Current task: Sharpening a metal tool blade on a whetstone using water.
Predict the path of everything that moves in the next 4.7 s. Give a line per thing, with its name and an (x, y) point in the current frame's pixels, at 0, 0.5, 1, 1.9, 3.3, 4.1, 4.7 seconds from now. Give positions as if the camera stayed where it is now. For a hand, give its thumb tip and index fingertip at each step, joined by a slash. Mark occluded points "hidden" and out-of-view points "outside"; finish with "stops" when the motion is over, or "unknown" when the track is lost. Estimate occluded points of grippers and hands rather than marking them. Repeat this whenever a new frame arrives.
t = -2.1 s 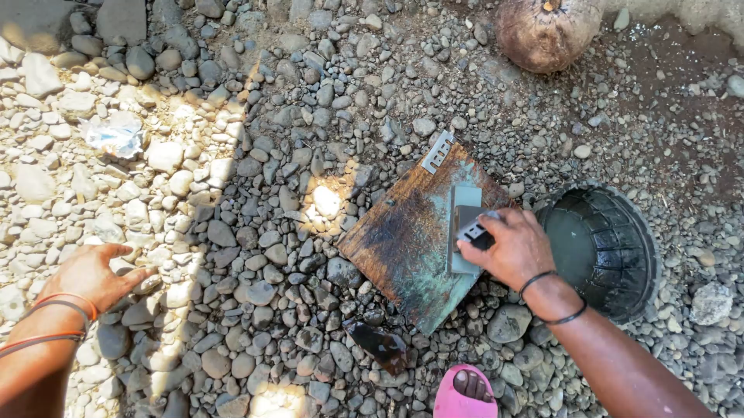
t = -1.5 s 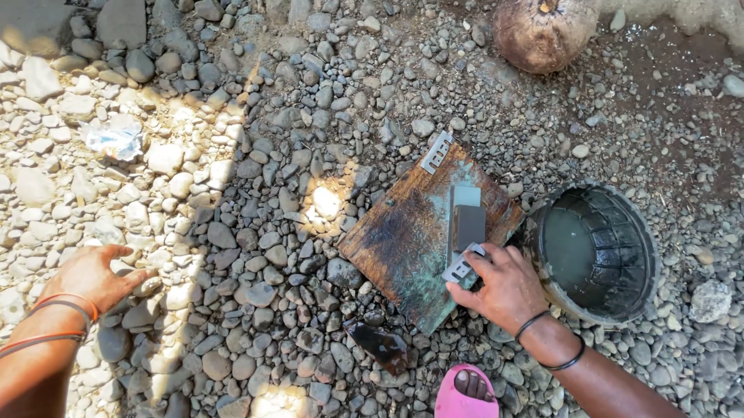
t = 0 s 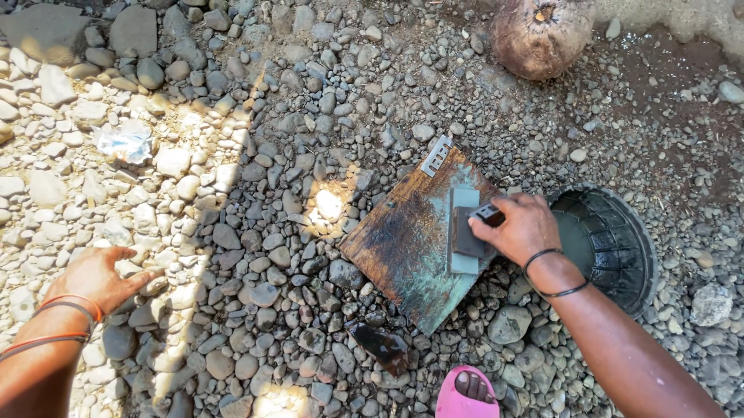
metal clipper blade: (486, 215) (462, 261) (490, 214) (488, 215) (486, 259) (472, 248) (469, 231)
left hand: (155, 275)/(129, 255) (157, 275)/(136, 250) (158, 275)/(134, 253) (157, 276)/(134, 253) (165, 274)/(143, 248) (164, 276)/(145, 253) (158, 283)/(138, 260)
right hand: (473, 224)/(494, 203) (449, 283)/(467, 251) (474, 225)/(497, 206) (473, 225)/(496, 207) (481, 231)/(492, 273) (476, 261)/(469, 228) (473, 247)/(466, 214)

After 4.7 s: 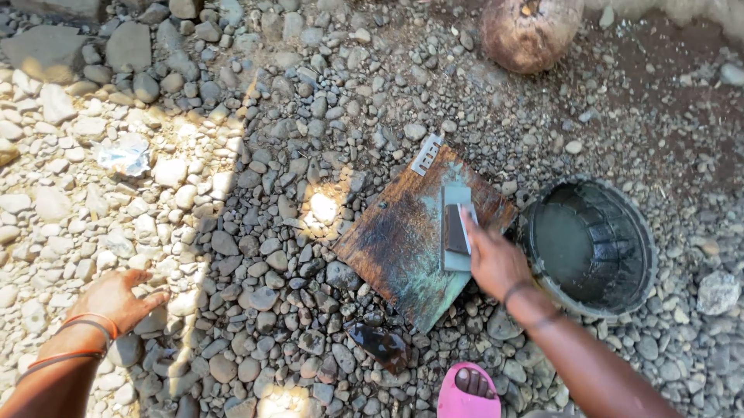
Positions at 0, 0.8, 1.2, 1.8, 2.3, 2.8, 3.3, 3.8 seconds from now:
metal clipper blade: (467, 226) (459, 230) (458, 229) (463, 260) (462, 218) (465, 200) (463, 253) (466, 228)
left hand: (167, 298)/(147, 278) (180, 291)/(162, 268) (183, 299)/(168, 274) (201, 281)/(184, 257) (198, 291)/(180, 267) stops
right hand: (472, 243)/(463, 209) (464, 246)/(455, 214) (464, 244)/(456, 213) (467, 268)/(460, 236) (468, 242)/(461, 208) (470, 221)/(464, 191) (473, 273)/(462, 238) (471, 244)/(462, 212)

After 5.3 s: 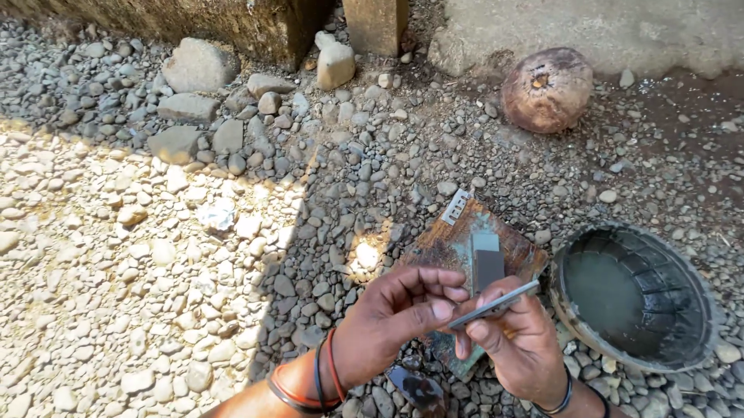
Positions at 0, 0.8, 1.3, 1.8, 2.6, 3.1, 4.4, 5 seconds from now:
metal clipper blade: (494, 305) (495, 310) (493, 311) (481, 321) (466, 332) (467, 310) (608, 299) (512, 310)
left hand: (443, 309)/(458, 281) (450, 315)/(462, 286) (451, 316)/(464, 290) (453, 319)/(464, 295) (454, 318)/(464, 299) (453, 326)/(455, 289) (422, 300)/(417, 271) (355, 329)/(350, 308)
right hand: (480, 325)/(484, 308) (477, 333)/(479, 315) (476, 335)/(474, 316) (467, 344)/(467, 319) (451, 354)/(449, 332) (449, 340)/(445, 324) (601, 304)/(624, 284) (508, 341)/(513, 302)

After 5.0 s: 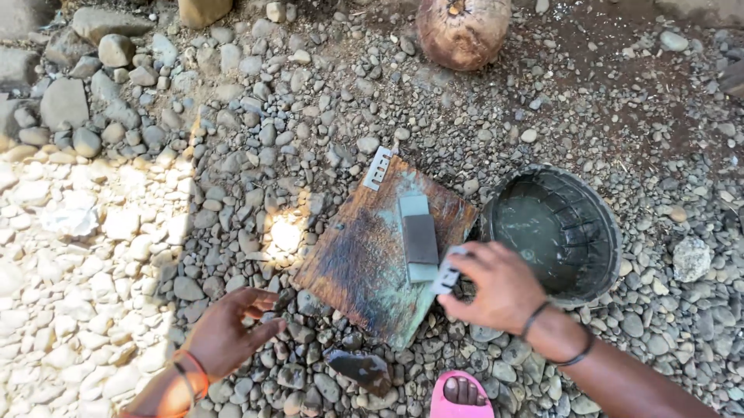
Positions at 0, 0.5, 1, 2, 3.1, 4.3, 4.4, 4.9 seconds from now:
metal clipper blade: (449, 271) (428, 264) (435, 229) (432, 216) (565, 234) (561, 259) (566, 253) (623, 266)
green and gray whetstone: (418, 238) (418, 238) (418, 238) (418, 238) (433, 223) (417, 251) stops
dark flat honing stone: (359, 370) (359, 370) (359, 370) (359, 370) (359, 370) (400, 372) (400, 374) (461, 259)
left hand: (284, 323)/(276, 297) (277, 334)/(271, 302) (276, 339)/(272, 305) (288, 341)/(281, 304) (445, 292)/(466, 194) (391, 369)/(394, 351) (393, 373)/(392, 360) (464, 277)/(464, 270)
right hand: (447, 303)/(449, 261) (421, 290)/(433, 254) (426, 250)/(440, 221) (422, 229)/(440, 203) (551, 244)/(572, 220) (550, 269)/(563, 249) (553, 260)/(568, 245) (646, 266)/(618, 269)

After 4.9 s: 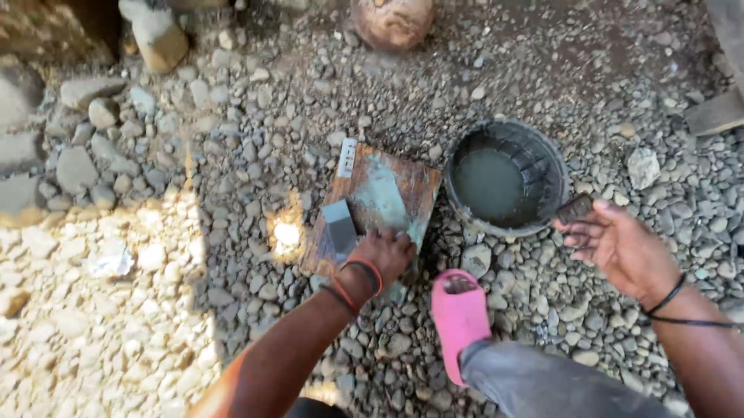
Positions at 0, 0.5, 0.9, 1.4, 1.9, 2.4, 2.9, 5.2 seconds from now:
metal clipper blade: (574, 209) (586, 221) (614, 249) (548, 227) (499, 207) (496, 218) (454, 223) (359, 253)
dark flat honing stone: (389, 246) (416, 230) (372, 248) (372, 248) (372, 248) (371, 238) (372, 258) (342, 262)
left hand: (401, 261)/(405, 251) (424, 240)/(443, 222) (501, 198)/(496, 193) (418, 322)/(424, 280) (391, 264)/(356, 189) (408, 318)/(400, 253) (381, 294)/(349, 203) outside/(296, 405)
right hand: (600, 205)/(570, 213) (630, 222)/(576, 221) (671, 255)/(597, 243) (581, 220)/(540, 227) (493, 217)/(513, 185) (494, 233)/(505, 199) (450, 244)/(463, 204) (356, 282)/(364, 251)

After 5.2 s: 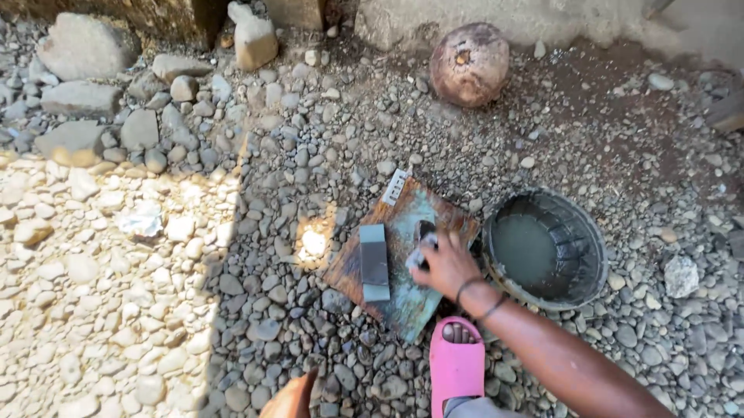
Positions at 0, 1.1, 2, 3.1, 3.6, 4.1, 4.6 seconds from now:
metal clipper blade: (421, 253) (417, 270) (422, 250) (422, 277) (432, 239) (438, 253) (436, 246)
left hand: outside/(315, 384) (342, 364)/(322, 307) (330, 338)/(335, 293) (331, 338)/(337, 294) stops
right hand: (414, 275)/(424, 254) (412, 291)/(418, 263) (414, 282)/(423, 254) (416, 294)/(424, 266) (423, 267)/(434, 245) (428, 269)/(439, 248) (427, 270)/(440, 249)

